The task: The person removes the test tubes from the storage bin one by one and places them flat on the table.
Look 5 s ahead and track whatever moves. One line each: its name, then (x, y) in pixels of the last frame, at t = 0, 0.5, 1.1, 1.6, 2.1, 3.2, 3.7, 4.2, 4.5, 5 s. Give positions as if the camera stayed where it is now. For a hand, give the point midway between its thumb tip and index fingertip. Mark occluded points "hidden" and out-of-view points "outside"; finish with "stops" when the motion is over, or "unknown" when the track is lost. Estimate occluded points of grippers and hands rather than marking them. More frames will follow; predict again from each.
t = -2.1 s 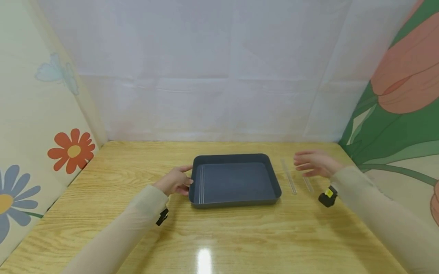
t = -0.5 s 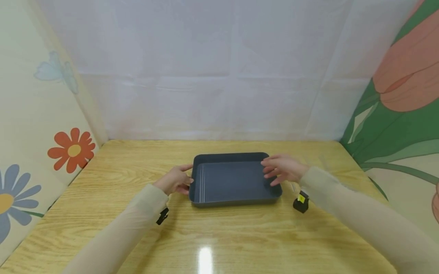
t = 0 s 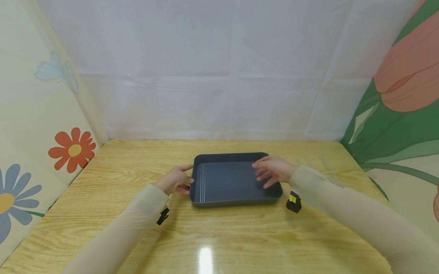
clear glass test tube: (203, 184) (203, 184) (203, 184) (203, 184) (203, 184) (203, 184) (203, 184) (199, 183) (199, 182) (211, 176)
right hand: (246, 165) (239, 166) (227, 166) (219, 164) (211, 165) (198, 174) (194, 176) (189, 179) (190, 176) (199, 167)

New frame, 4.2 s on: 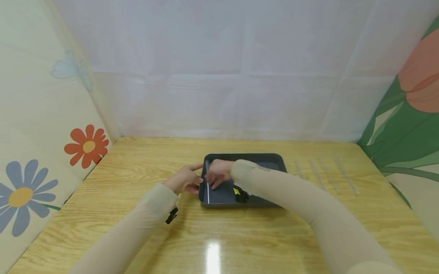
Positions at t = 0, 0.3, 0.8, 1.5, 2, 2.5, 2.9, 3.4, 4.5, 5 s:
clear glass test tube: (208, 183) (208, 181) (220, 176) (239, 172) (250, 172) (260, 173) (266, 172) (274, 173) (289, 178) (295, 179)
right hand: (198, 178) (199, 175) (208, 166) (226, 159) (236, 159) (246, 158) (251, 158) (260, 158) (274, 165) (281, 164)

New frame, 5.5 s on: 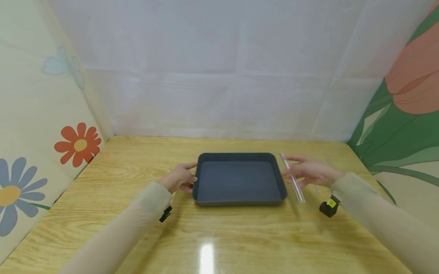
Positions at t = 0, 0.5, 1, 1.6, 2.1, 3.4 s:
clear glass test tube: (292, 177) (302, 179) (307, 182) (317, 180) (325, 180) (343, 179)
right hand: (278, 164) (287, 165) (290, 167) (303, 167) (310, 166) (330, 166)

